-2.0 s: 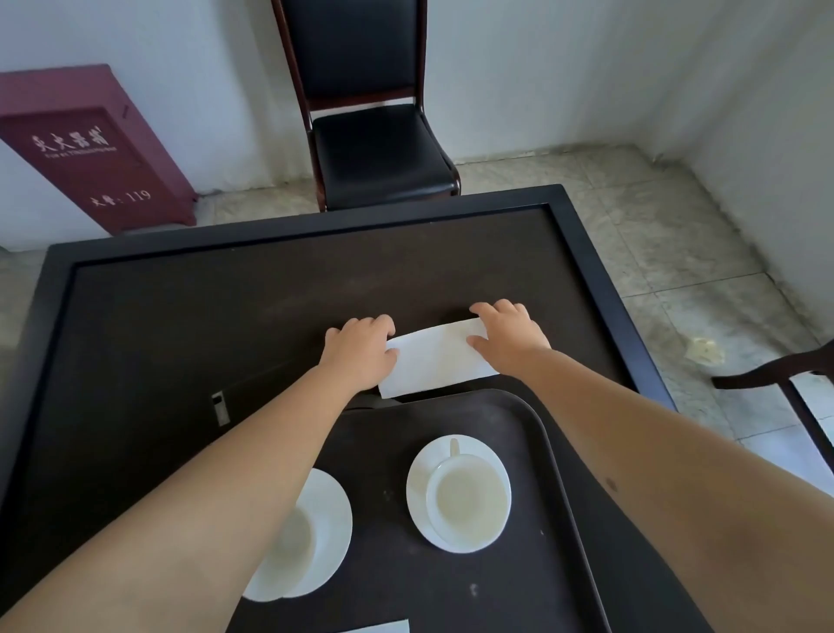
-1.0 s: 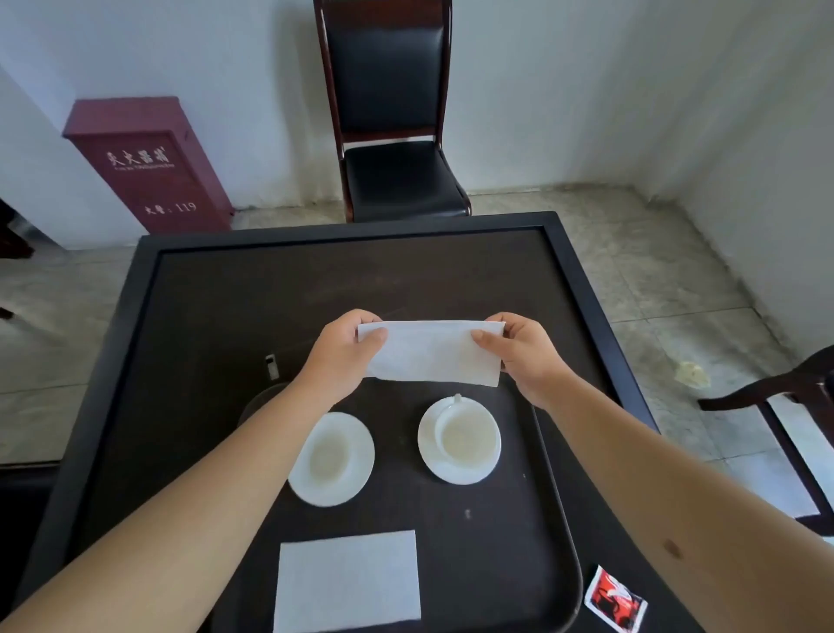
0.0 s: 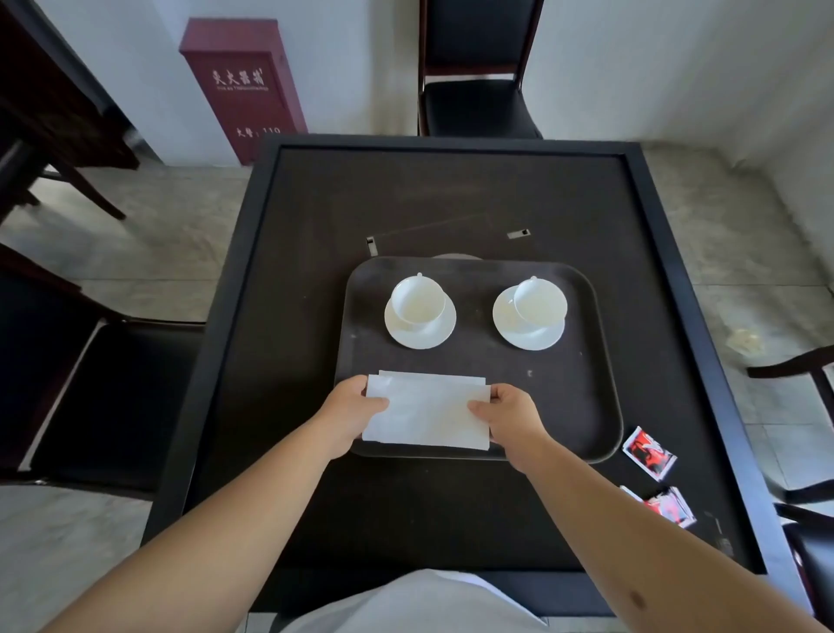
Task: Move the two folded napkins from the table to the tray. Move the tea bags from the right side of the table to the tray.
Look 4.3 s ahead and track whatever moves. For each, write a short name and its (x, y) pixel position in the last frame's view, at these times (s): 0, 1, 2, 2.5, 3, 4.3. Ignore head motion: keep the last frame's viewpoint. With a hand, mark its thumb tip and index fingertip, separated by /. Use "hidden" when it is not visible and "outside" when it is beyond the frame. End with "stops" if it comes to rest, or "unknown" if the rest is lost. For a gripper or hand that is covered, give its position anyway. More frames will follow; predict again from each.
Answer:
left hand: (385, 401)/(389, 388) (377, 384)/(381, 386) (403, 425)/(387, 373) (431, 446)/(422, 375) (531, 505)/(540, 439) (615, 507)/(616, 475)
right hand: (472, 402)/(472, 399) (484, 386)/(482, 391) (463, 430)/(489, 391) (467, 466)/(506, 416) (573, 547)/(618, 510) (667, 513)/(680, 500)

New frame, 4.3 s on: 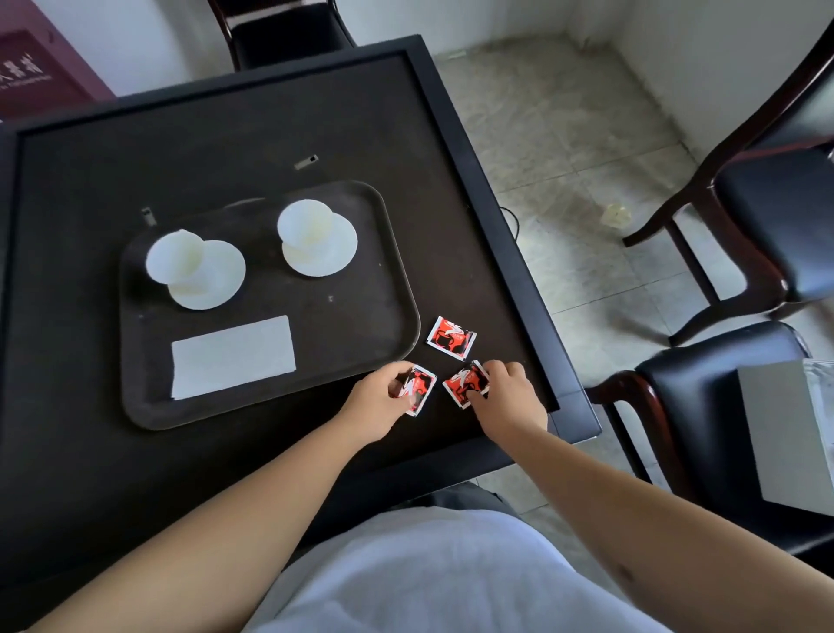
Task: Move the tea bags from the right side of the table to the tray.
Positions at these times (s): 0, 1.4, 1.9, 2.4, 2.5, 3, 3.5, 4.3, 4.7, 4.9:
red tea bag packet: (414, 389) (373, 373) (376, 374) (360, 375) (357, 376) hidden hidden hidden hidden hidden
red tea bag packet: (465, 384) (379, 367) (379, 371) (363, 370) (359, 371) (351, 376) (349, 376) hidden hidden hidden
red tea bag packet: (451, 338) (451, 338) (451, 338) (448, 337) (447, 338) (380, 372) (361, 373) (351, 358) (350, 347) (348, 332)
left hand: (412, 397)/(415, 368) (371, 364)/(373, 347) (370, 368)/(369, 356) (349, 370)/(353, 359) (346, 371)/(349, 360) (352, 374)/(358, 360) (342, 374)/(348, 352) (345, 352)/(344, 332) (341, 343)/(341, 320) (354, 350)/(339, 306)
right hand: (470, 388)/(484, 371) (390, 372)/(391, 335) (388, 362)/(391, 367) (456, 337)/(468, 324) (456, 341)/(465, 331) (381, 362)/(380, 357) (365, 365)/(364, 330) (365, 351)/(359, 336) (364, 337)/(360, 318) (357, 321)/(358, 309)

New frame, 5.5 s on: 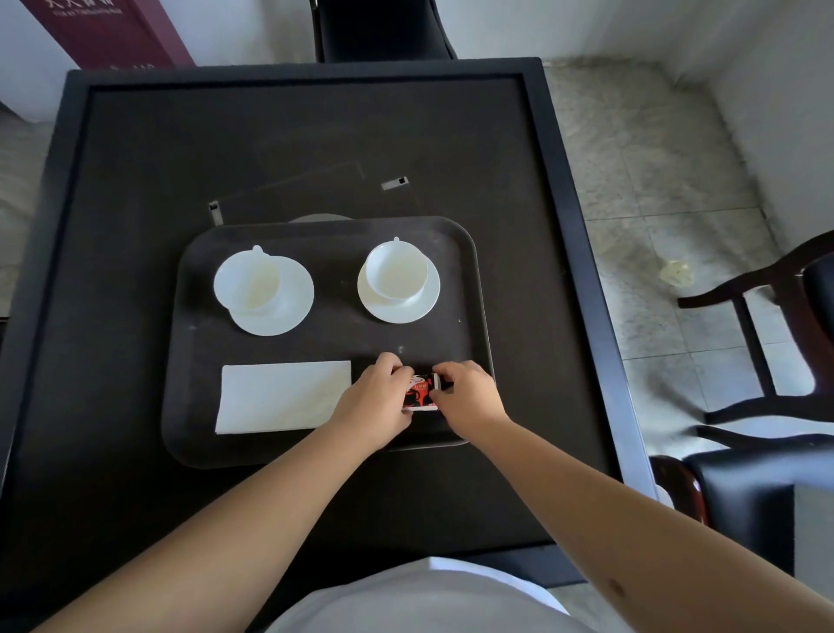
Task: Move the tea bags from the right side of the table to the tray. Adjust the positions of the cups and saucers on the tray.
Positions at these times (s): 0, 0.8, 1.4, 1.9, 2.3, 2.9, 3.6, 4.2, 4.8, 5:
left hand: (408, 410)/(409, 371) (407, 407)/(411, 368) (414, 408)/(401, 346) (395, 313)/(373, 260) (398, 301)/(381, 255) (382, 290)/(371, 247) (367, 274)/(369, 250) (366, 280)/(363, 265) (372, 279)/(368, 258) (374, 280)/(369, 261)
right hand: (434, 389)/(436, 364) (434, 410)/(424, 375) (422, 415)/(422, 353) (413, 310)/(429, 260) (411, 299)/(419, 236) (408, 308)/(413, 248) (420, 255)/(415, 246) (425, 274)/(426, 261) (426, 262)/(421, 268) (426, 262)/(420, 269)

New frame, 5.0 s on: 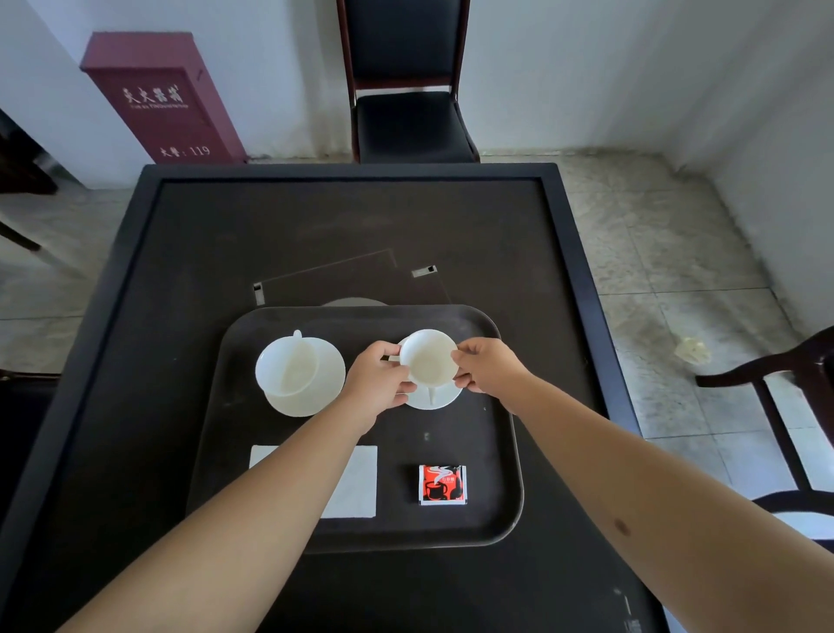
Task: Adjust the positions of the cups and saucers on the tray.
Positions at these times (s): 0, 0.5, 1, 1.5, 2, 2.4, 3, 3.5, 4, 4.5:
left hand: (405, 368)/(403, 349) (405, 370)/(403, 350) (408, 367)/(396, 345) (413, 395)/(404, 356) (397, 414)/(375, 353) (312, 472)/(281, 404) (245, 450)/(228, 382) (259, 387)/(252, 365) (274, 390)/(268, 368) (270, 390)/(267, 367)
right hand: (456, 352)/(449, 358) (460, 355)/(450, 361) (462, 354)/(455, 368) (458, 372)/(455, 353) (409, 425)/(428, 353) (347, 482)/(358, 394) (287, 465)/(299, 388) (295, 388)/(300, 345) (302, 342)/(294, 346) (315, 355)/(304, 340)

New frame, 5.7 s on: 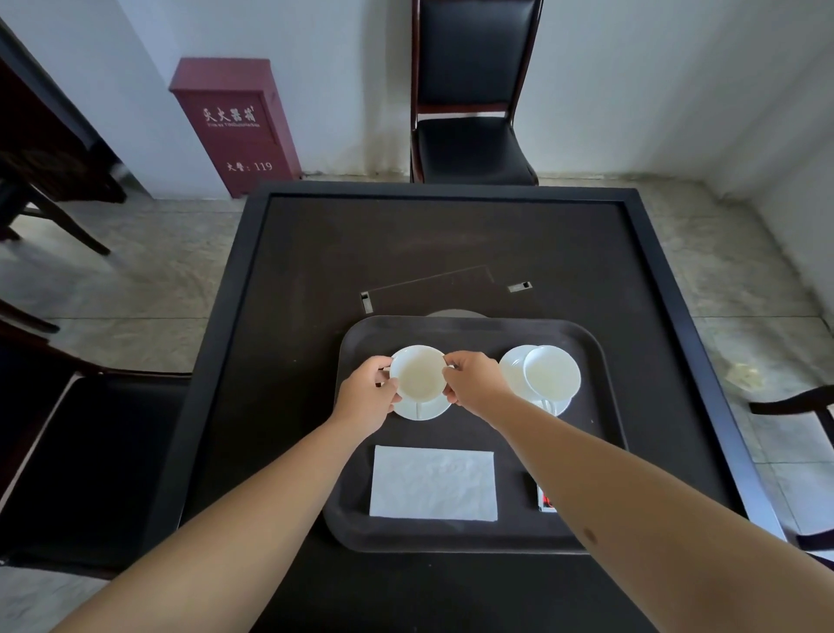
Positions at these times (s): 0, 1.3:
left hand: (393, 376)/(392, 358) (425, 424)/(404, 368)
right hand: (455, 372)/(440, 368) (449, 425)/(465, 387)

